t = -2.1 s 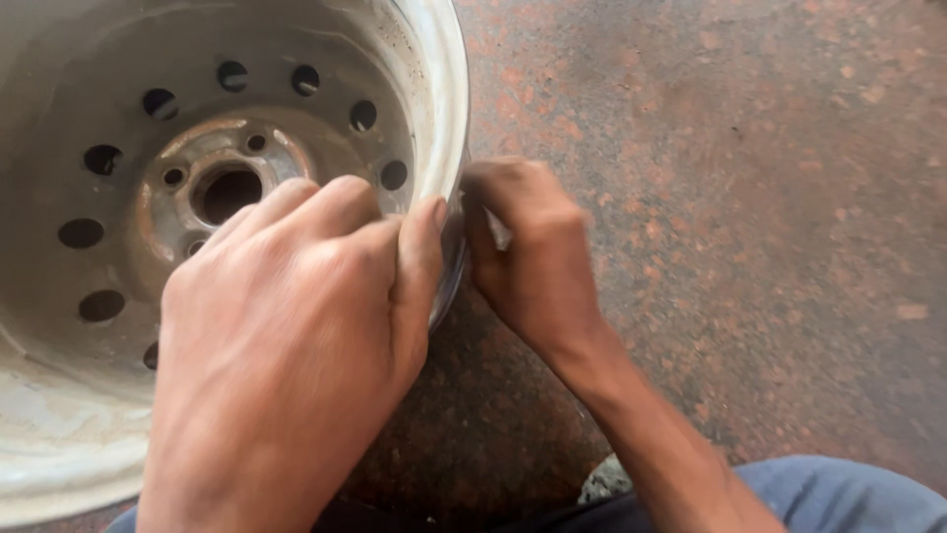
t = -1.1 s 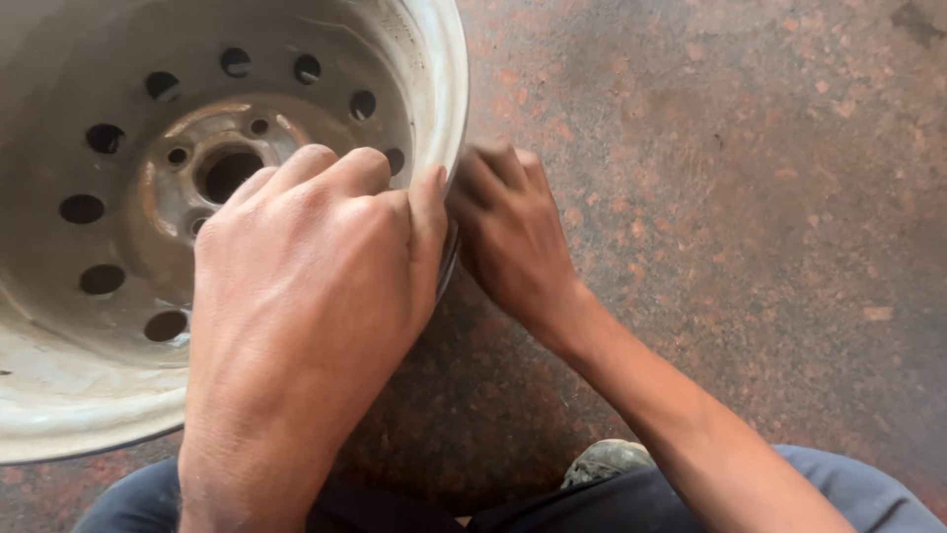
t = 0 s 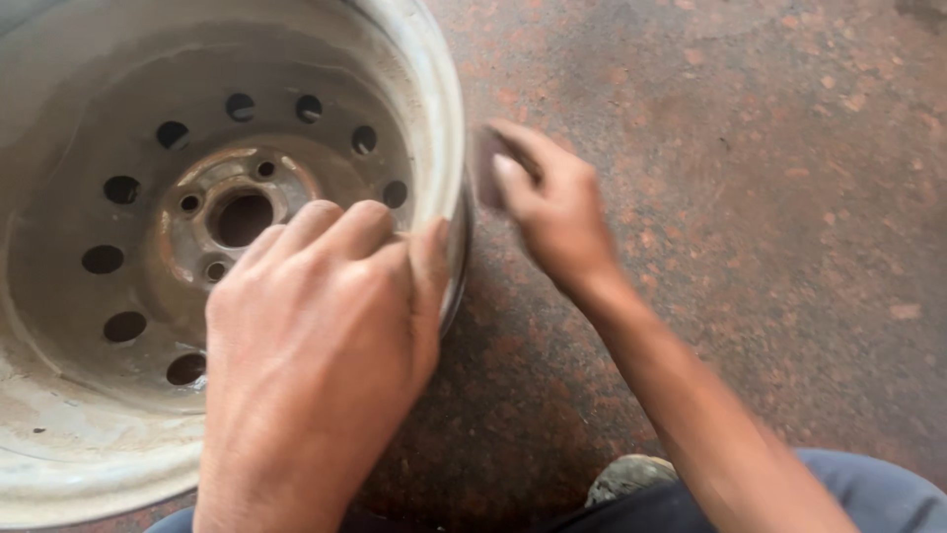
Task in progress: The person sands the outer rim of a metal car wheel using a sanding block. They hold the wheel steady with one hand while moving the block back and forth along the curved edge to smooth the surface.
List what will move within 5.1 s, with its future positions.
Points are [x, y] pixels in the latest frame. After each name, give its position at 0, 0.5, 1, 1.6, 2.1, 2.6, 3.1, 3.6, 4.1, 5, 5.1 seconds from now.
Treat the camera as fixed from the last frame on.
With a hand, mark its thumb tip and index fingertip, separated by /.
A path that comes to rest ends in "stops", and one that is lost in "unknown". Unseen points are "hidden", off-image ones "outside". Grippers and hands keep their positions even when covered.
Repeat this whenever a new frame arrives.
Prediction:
grey steel car wheel rim: [240, 216] [243, 220] [238, 233] [238, 251] [218, 214] [226, 233] [207, 246] [190, 236] [189, 237] [196, 240] [195, 229]
folded brown sandpaper with green backing: [487, 166] [494, 212] [484, 278] [476, 249] [473, 262] [485, 262] [497, 236] [486, 286] [490, 273] [489, 276] [485, 267]
left hand: [442, 235]/[399, 295] [463, 244]/[407, 294] [425, 224]/[416, 215] [442, 263]/[387, 285] [422, 201]/[399, 237] [454, 209]/[403, 289] [465, 230]/[413, 288] [456, 222]/[408, 263] [462, 225]/[410, 265] stops
right hand: [504, 169]/[498, 137] [459, 215]/[474, 213] [448, 270]/[459, 274] [445, 245]/[457, 255] [430, 243]/[455, 250] [442, 261]/[468, 273] [453, 227]/[467, 256] [433, 247]/[458, 273] [448, 235]/[449, 255] [443, 254]/[462, 273] [443, 239]/[455, 266]

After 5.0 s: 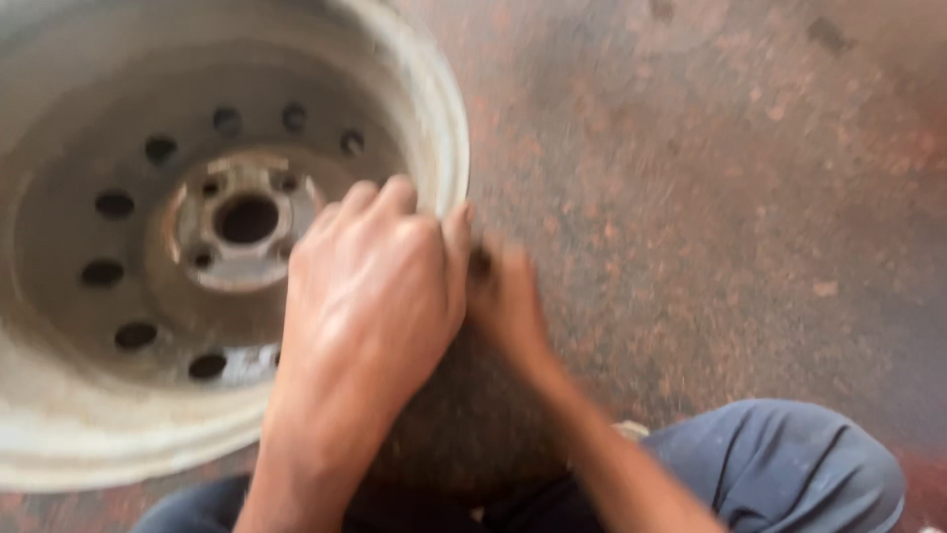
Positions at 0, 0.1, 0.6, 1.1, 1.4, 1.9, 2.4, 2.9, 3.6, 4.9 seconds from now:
grey steel car wheel rim: [244, 219] [238, 211] [253, 209] [249, 200] [305, 218] [245, 228] [233, 235] [235, 223] [255, 209] [269, 193]
folded brown sandpaper with green backing: [479, 262] [475, 255] [485, 252] [517, 280] [510, 281] [485, 222] [484, 252] [483, 284] [488, 274] [495, 233]
left hand: [469, 208]/[422, 243] [464, 213]/[419, 248] [482, 212]/[426, 254] [445, 166]/[440, 179] [474, 224]/[433, 241] [471, 211]/[419, 262] [471, 208]/[426, 248] [466, 197]/[424, 236] [419, 230]/[409, 237] [449, 306]/[433, 300]
right hand: [440, 242]/[454, 261] [439, 229]/[447, 255] [446, 230]/[458, 233] [523, 252]/[516, 250] [513, 264]/[508, 252] [453, 221]/[453, 244] [458, 188]/[455, 223] [442, 237]/[441, 252] [488, 253]/[483, 252] [460, 240]/[477, 240]

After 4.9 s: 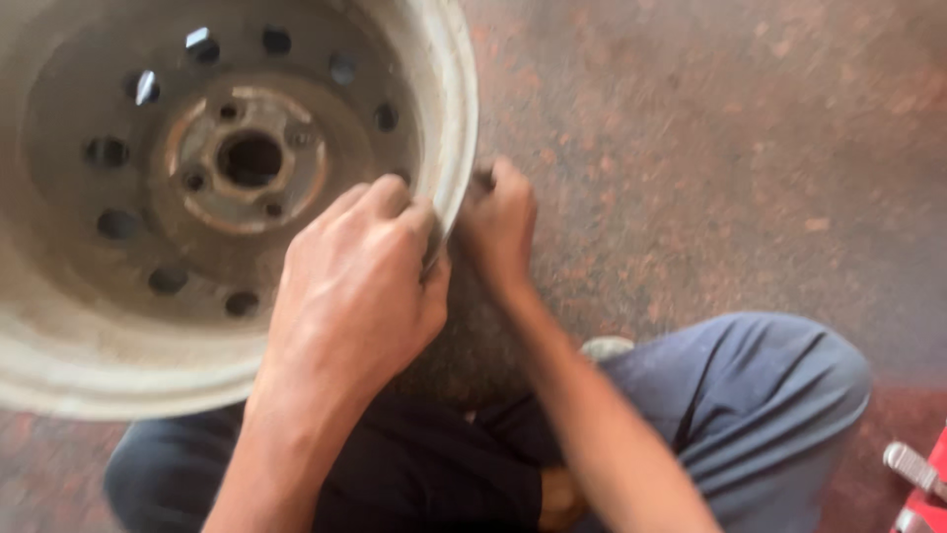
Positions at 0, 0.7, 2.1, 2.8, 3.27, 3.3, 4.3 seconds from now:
grey steel car wheel rim: [249, 158] [226, 174] [234, 139] [222, 138] [233, 134] [232, 140] [223, 134]
folded brown sandpaper with green backing: [482, 181] [463, 242] [470, 174] [461, 234] [467, 197] [464, 216] [453, 242]
left hand: [429, 259]/[414, 254] [403, 239]/[412, 152] [406, 246]/[419, 164] [400, 229]/[415, 139] [408, 237]/[419, 153] [407, 234]/[417, 151] [419, 225]/[429, 140]
right hand: [447, 189]/[465, 188] [426, 234]/[448, 235] [434, 190]/[455, 201] [424, 196]/[443, 203] [431, 214]/[443, 218] [428, 220]/[440, 219] [424, 225]/[435, 229]

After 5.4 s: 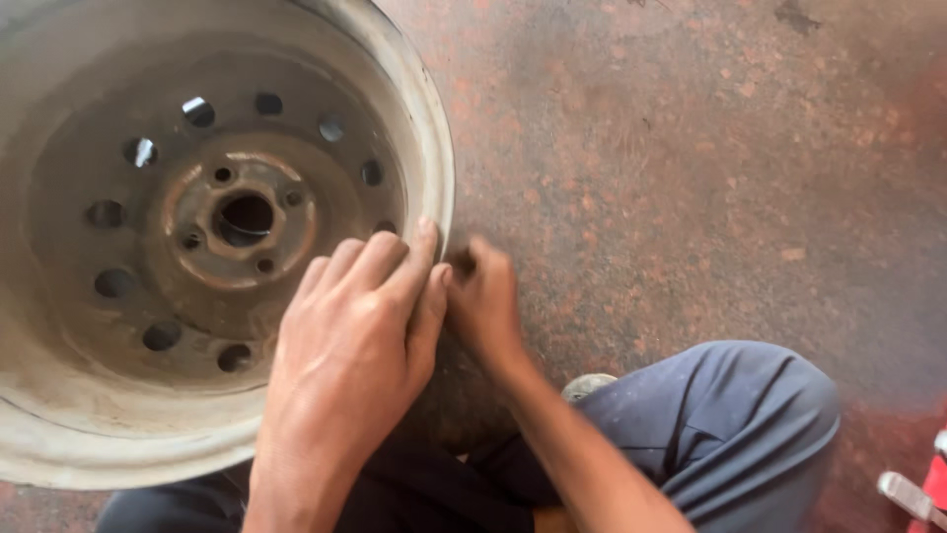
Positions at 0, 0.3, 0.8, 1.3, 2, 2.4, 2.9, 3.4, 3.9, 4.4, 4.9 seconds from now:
grey steel car wheel rim: [243, 218] [244, 212] [260, 206] [256, 212] [254, 216] [247, 214] [262, 224] [254, 221] [251, 221] [258, 204] [251, 218]
folded brown sandpaper with green backing: [462, 262] [464, 243] [468, 194] [511, 267] [477, 232] [468, 231] [468, 215] [466, 248] [467, 276] [473, 223] [469, 219]
left hand: [444, 263]/[432, 215] [446, 263]/[432, 225] [448, 278]/[436, 230] [441, 287]/[466, 218] [453, 283]/[457, 207] [452, 280]/[454, 205] [441, 275]/[443, 201] [449, 271]/[441, 210] [451, 265]/[444, 205] [452, 269]/[445, 212] [448, 272]/[439, 215]
right hand: [437, 242]/[448, 247] [435, 220]/[447, 228] [438, 209]/[455, 217] [518, 278]/[506, 255] [446, 248]/[486, 199] [434, 236]/[435, 239] [433, 235]/[440, 233] [434, 248]/[437, 261] [430, 260]/[430, 277] [435, 253]/[438, 272] [435, 222]/[441, 235]

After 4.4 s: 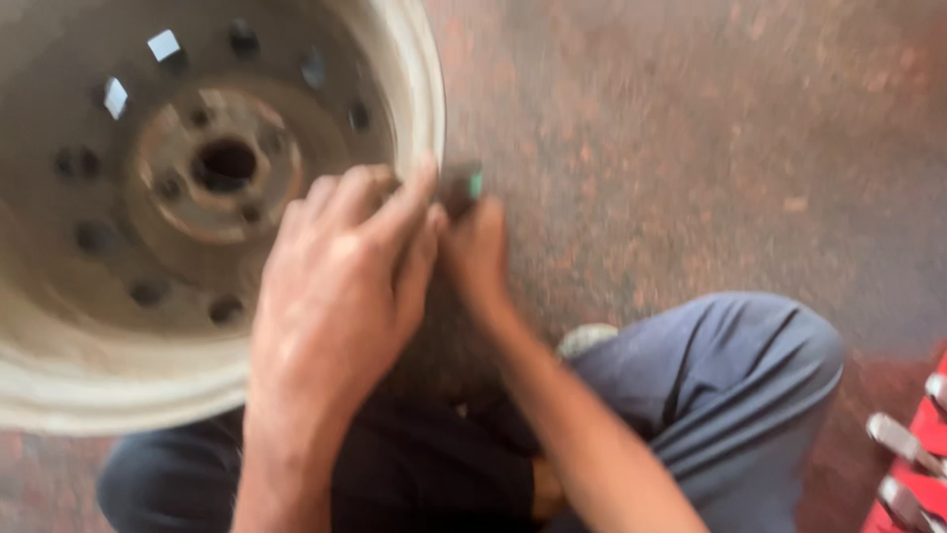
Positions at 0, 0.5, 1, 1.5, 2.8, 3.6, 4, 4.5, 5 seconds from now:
grey steel car wheel rim: [223, 164] [219, 181] [216, 170] [230, 166] [250, 174] [218, 177] [227, 180] [234, 161] [233, 168]
folded brown sandpaper with green backing: [462, 190] [457, 185] [455, 199] [453, 144] [446, 177] [441, 123] [448, 176] [452, 117] [455, 150]
left hand: [431, 228]/[422, 169] [428, 232]/[417, 174] [420, 229]/[411, 168] [425, 243]/[416, 185] [412, 266]/[426, 177] [411, 276]/[416, 184] [414, 276]/[418, 179] [424, 285]/[429, 189] [434, 274]/[420, 191]
right hand: [424, 222]/[429, 241] [422, 189]/[429, 203] [416, 182]/[431, 202] [420, 175]/[429, 175] [415, 174]/[424, 168] [413, 151]/[417, 142] [415, 171]/[424, 156] [423, 149]/[432, 143] [418, 149]/[423, 137]

